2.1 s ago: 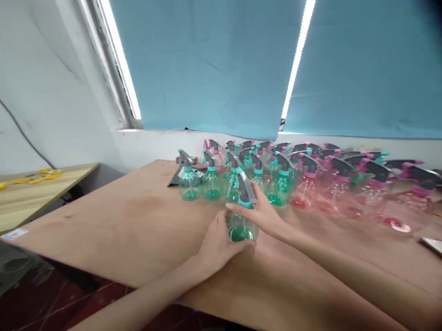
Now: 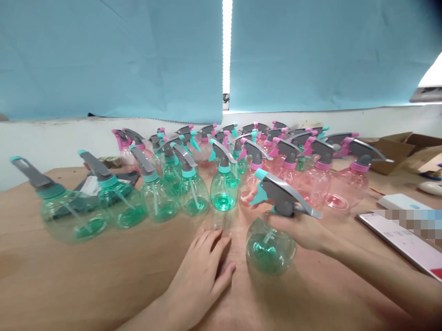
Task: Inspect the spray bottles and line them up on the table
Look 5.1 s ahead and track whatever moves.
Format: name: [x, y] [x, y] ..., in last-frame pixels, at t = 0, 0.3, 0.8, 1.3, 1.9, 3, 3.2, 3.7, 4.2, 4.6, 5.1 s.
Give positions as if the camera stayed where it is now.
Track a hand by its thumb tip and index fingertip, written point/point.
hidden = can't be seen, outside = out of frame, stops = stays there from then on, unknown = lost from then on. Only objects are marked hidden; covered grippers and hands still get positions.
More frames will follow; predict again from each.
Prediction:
right hand: [266, 218]/[252, 206] [260, 214]/[243, 194] [261, 216]/[256, 210] [258, 215]/[255, 211] [258, 213]/[255, 211] unknown

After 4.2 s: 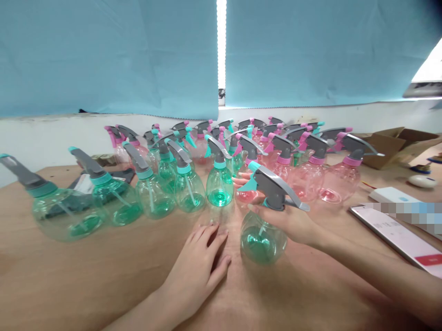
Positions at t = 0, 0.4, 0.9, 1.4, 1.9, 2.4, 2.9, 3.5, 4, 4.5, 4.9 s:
right hand: [252, 205]/[248, 202] [252, 207]/[245, 200] [253, 206]/[245, 199] [260, 213]/[245, 200] [258, 209]/[247, 200] [254, 207]/[238, 190] [254, 206]/[242, 183] [257, 206]/[244, 193] [259, 207]/[248, 195] [262, 211]/[250, 200] [263, 211]/[254, 202]

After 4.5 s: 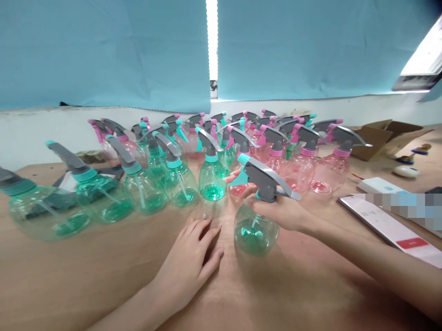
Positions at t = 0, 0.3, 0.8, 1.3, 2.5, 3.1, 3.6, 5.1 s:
green spray bottle with grey trigger head: [258, 222] [257, 224] [256, 222] [256, 223] [256, 223] [259, 224] [257, 224] outside
left hand: [220, 249]/[222, 230] [220, 249]/[222, 231] [220, 250]/[222, 231] [220, 250]/[222, 231] [220, 249]/[222, 230] [220, 249]/[223, 231] [220, 250]/[223, 232] outside
right hand: [252, 204]/[240, 193] [253, 204]/[244, 195] [247, 201]/[240, 200] [246, 198]/[241, 199] [248, 202]/[238, 197] [250, 204]/[237, 199] [243, 202]/[226, 183] unknown

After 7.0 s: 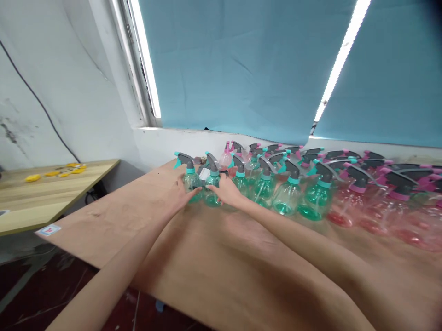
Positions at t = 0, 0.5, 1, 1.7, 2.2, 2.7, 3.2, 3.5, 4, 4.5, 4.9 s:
green spray bottle with grey trigger head: [213, 187] [223, 207] [315, 250] [382, 249] [373, 237] [378, 239] stops
left hand: [201, 187]/[185, 174] [208, 209]/[198, 193] [333, 285]/[314, 230] [393, 281]/[366, 235] [333, 259]/[329, 235] [331, 255]/[328, 235] stops
right hand: [208, 185]/[215, 177] [221, 211]/[226, 195] [337, 265]/[321, 231] [382, 227]/[369, 198] [368, 217]/[351, 192] [375, 219]/[366, 209] [374, 219]/[354, 193] [373, 221]/[348, 191] [370, 219]/[349, 192] stops

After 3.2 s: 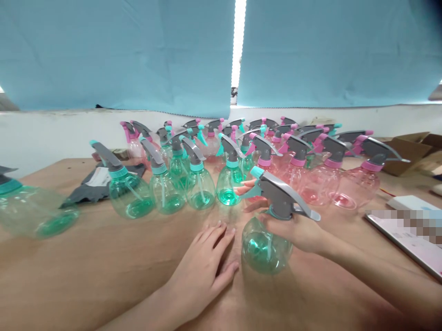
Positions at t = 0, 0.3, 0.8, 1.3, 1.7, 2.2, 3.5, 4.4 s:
right hand: [260, 219]/[242, 188] [260, 220]/[236, 187] [258, 218]/[237, 188] [259, 218]/[238, 188] [256, 218]/[237, 188] [252, 215]/[242, 195] [249, 218]/[238, 180] [249, 212]/[236, 181]

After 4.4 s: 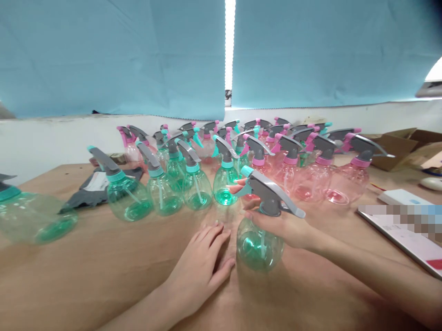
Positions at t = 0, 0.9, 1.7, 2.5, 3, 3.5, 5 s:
right hand: [242, 210]/[229, 181] [252, 216]/[232, 192] [242, 210]/[228, 181] [245, 210]/[228, 186] [247, 211]/[232, 188] [250, 217]/[233, 192] [244, 209]/[234, 183]

